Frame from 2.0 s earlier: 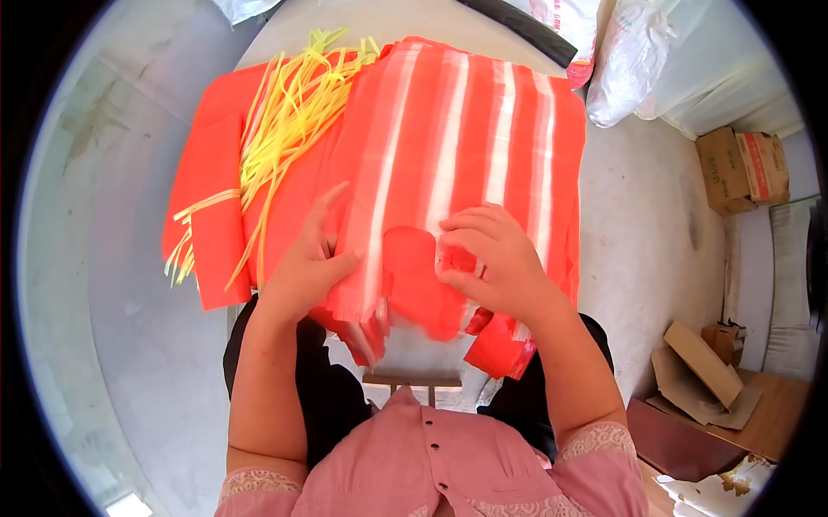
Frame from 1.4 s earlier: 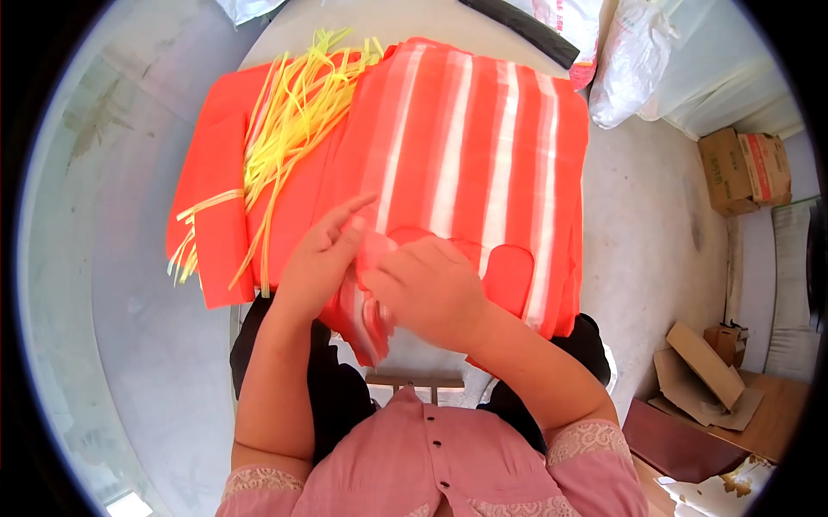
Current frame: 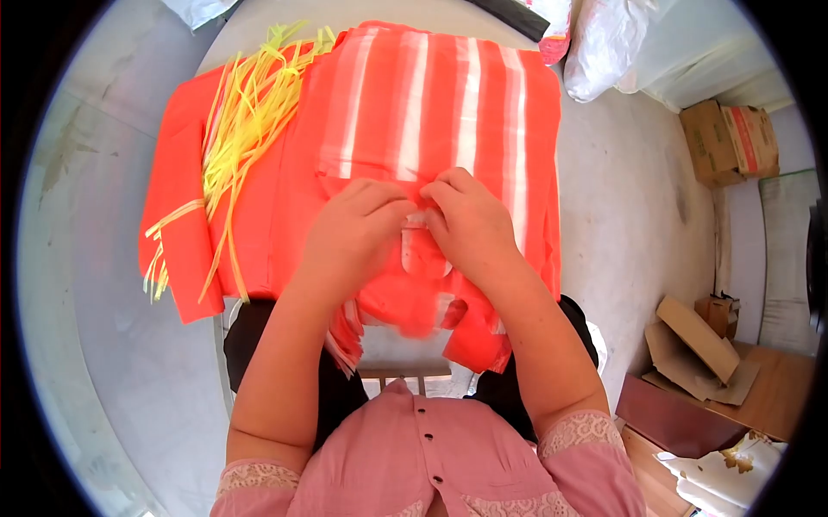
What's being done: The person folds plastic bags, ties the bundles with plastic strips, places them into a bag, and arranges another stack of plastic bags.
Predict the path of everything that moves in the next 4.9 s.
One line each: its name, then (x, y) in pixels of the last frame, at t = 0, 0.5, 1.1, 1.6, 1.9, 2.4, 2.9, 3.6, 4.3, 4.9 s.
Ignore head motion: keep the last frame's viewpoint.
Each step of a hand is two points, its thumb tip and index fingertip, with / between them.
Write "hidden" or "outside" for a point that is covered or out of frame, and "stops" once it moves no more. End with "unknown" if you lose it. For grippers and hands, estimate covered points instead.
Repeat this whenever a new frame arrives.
red and white striped plastic bags: (424, 142) (428, 143) (458, 150) (463, 144) (454, 151) (462, 150) (438, 136) (444, 133) stops
left hand: (393, 220)/(407, 202) (392, 239)/(420, 216) (411, 216)/(415, 205) (409, 208)/(411, 201) (403, 223)/(415, 209) (397, 238)/(428, 222) (397, 240)/(414, 228) (404, 234)/(424, 208) (411, 227)/(414, 216) (421, 227)/(423, 210)
right hand: (436, 207)/(430, 199) (453, 254)/(442, 247) (572, 174)/(557, 155) (573, 181)/(558, 159) (545, 291)/(509, 276) (511, 242)/(487, 209) (446, 203)/(422, 174) (436, 195)/(419, 164) (533, 170)/(527, 153) (441, 198)/(432, 185)

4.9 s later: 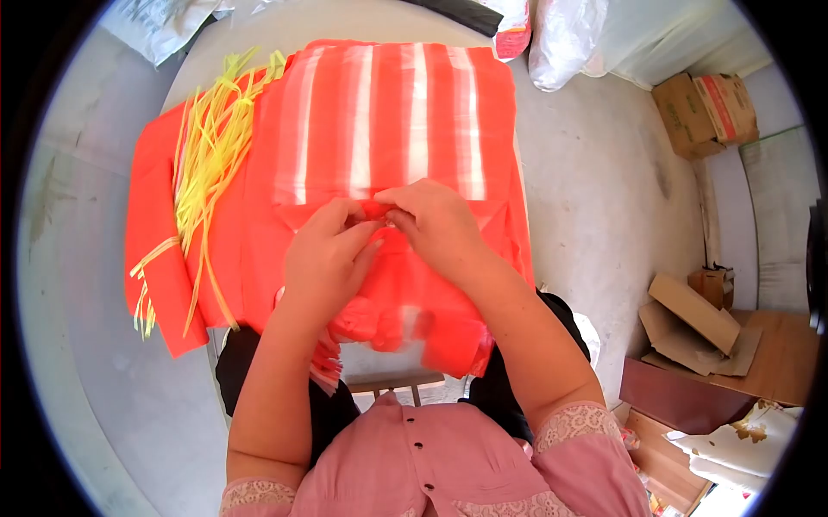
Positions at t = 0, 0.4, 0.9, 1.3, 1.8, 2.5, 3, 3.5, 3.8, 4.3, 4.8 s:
red and white striped plastic bags: (388, 145) (381, 142) (387, 139) (381, 136) (379, 180) (392, 186) (392, 189) (383, 185) (392, 184) (397, 183) (399, 183)
left hand: (376, 243)/(375, 226) (366, 225)/(357, 217) (363, 244)/(368, 207) (325, 227)/(331, 205) (314, 266)/(301, 260) (314, 250)/(299, 250) (301, 247)/(288, 259) (299, 254)/(280, 255) (315, 249)/(322, 219) (352, 262)/(371, 228) (390, 286)/(402, 224)
right hand: (393, 212)/(383, 200) (387, 254)/(379, 239) (412, 234)/(391, 207) (419, 226)/(394, 205) (423, 231)/(415, 221) (490, 234)/(490, 221) (490, 227)/(491, 229) (491, 230)/(487, 224) (465, 225)/(458, 191) (468, 178)/(474, 151) (496, 147)/(507, 122)

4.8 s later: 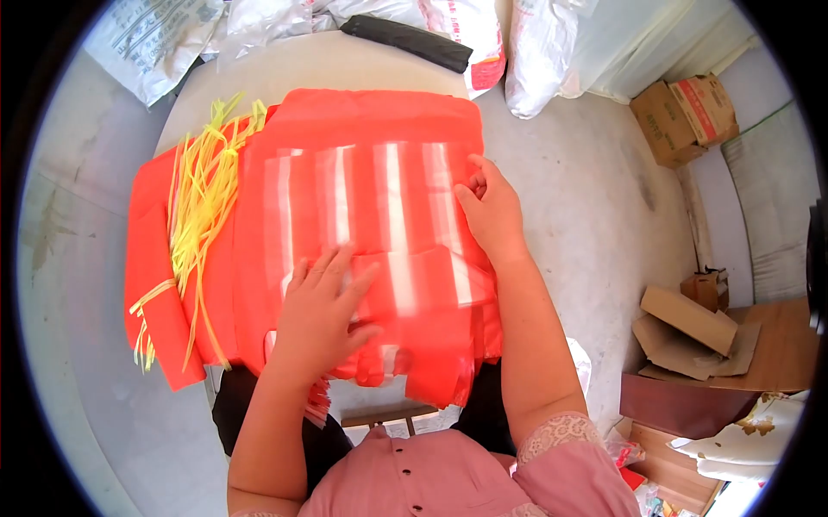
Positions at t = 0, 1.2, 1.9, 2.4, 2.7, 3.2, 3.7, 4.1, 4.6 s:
red and white striped plastic bags: (371, 230) (375, 229) (368, 234) (369, 233) (369, 234) (371, 268) (378, 279) stops
right hand: (463, 187)/(473, 161) (473, 184)/(477, 169) (416, 314)/(392, 285) (463, 306)/(420, 268) (477, 299)/(434, 265) (489, 282)/(475, 274) (474, 259)/(470, 240) (472, 261)/(470, 245) (393, 335)/(376, 268)

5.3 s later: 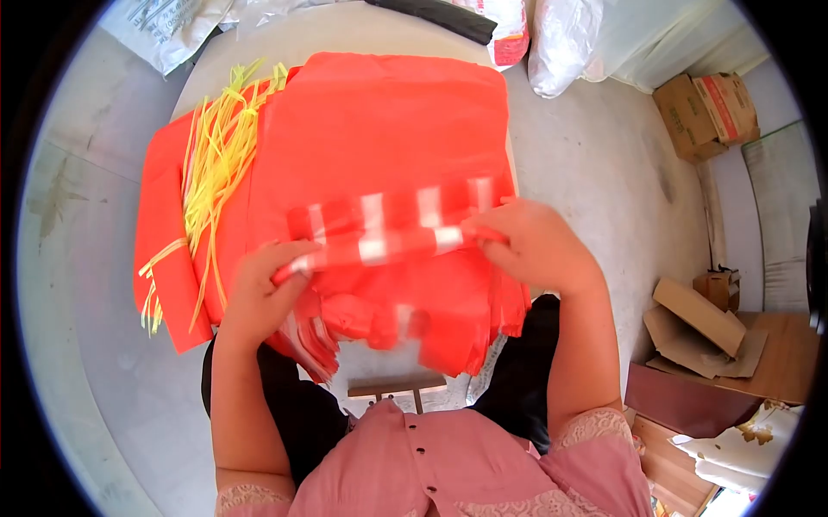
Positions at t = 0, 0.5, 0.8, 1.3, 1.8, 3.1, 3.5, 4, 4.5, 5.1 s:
red and white striped plastic bags: (393, 233) (411, 221) (407, 217) (447, 178) (431, 227) (428, 220) (433, 223) (433, 231) stops
left hand: (304, 278)/(312, 242) (368, 256)/(374, 205) (340, 238)/(353, 205) (373, 273)/(368, 233) (393, 288)/(398, 215) (379, 283)/(409, 236) (402, 277)/(407, 225) (414, 318)/(449, 286) (270, 234)/(261, 220) (234, 260)/(224, 252)
right hand: (496, 255)/(470, 226) (393, 253)/(378, 199) (452, 225)/(421, 197) (549, 154)/(562, 140) (452, 265)/(441, 251) (409, 240)/(401, 201) (462, 210)/(474, 175) (433, 230)/(454, 154) (430, 232)/(452, 150) (425, 229)/(451, 143)

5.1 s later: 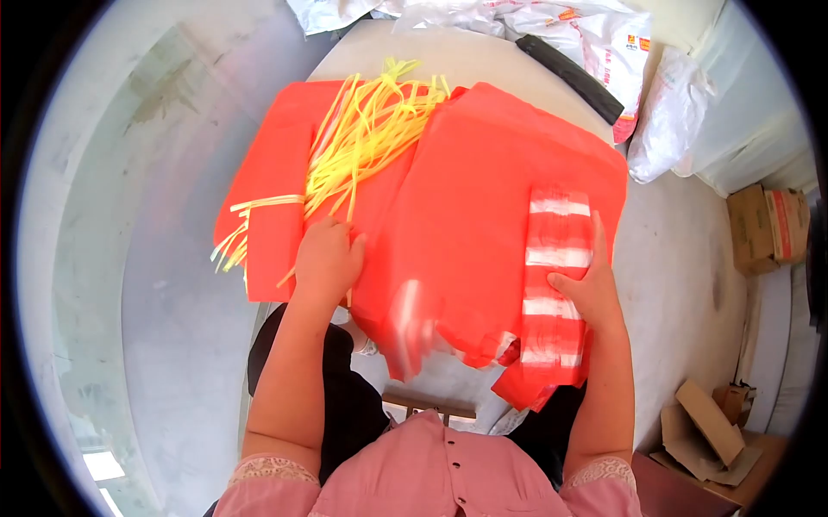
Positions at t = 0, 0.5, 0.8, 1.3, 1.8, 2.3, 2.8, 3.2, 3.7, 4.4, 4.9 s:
red and white striped plastic bags: (556, 278) (562, 291) (570, 292) (566, 293) (567, 295) (562, 294) (564, 294) (573, 295) stops
yellow plastic tie strip: (349, 213) (510, 219) (528, 232) (518, 249) (591, 304) (594, 269) (546, 250) (555, 254) (554, 257) (566, 286) (550, 277)
left hand: (363, 238)/(350, 226) (533, 278)/(546, 295) (555, 306)/(549, 286) (548, 313)/(546, 272) (551, 314)/(550, 282) (547, 314)/(543, 282) (512, 280)/(520, 253) (522, 271)/(521, 264) (525, 257)/(528, 250) (554, 288)/(566, 274) (541, 281)/(538, 279)
right hand: (554, 274)/(591, 211) (575, 265)/(589, 227) (576, 274)/(609, 236) (597, 306)/(607, 262) (616, 314)/(618, 321) (614, 278)/(582, 266) (563, 282)/(552, 264) (570, 286)/(562, 266) (563, 283)/(561, 268) (550, 285)/(550, 273) (560, 290)/(560, 273)

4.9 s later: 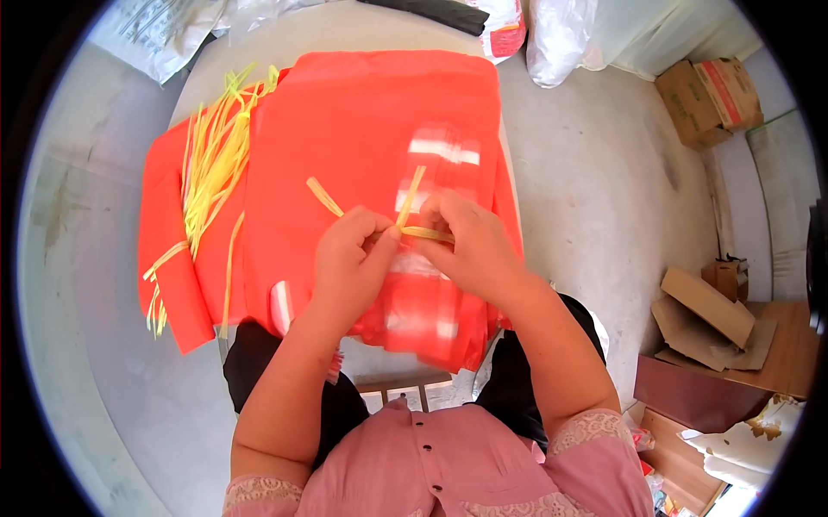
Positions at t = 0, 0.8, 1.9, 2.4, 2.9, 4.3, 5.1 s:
yellow plastic tie strip: (405, 229) (405, 234) (410, 238) (396, 239) (400, 250) (398, 232) (401, 242)
left hand: (395, 237)/(391, 236) (388, 232)/(386, 230) (384, 234)/(368, 240) (378, 237)/(365, 242) (398, 277)/(397, 267) (388, 231)/(389, 241) (361, 216)/(355, 206)
right hand: (423, 239)/(418, 219) (422, 241)/(418, 225) (437, 243)/(451, 244) (404, 246)/(421, 253) (398, 248)/(411, 244) (410, 242)/(398, 224) (453, 259)/(439, 236)

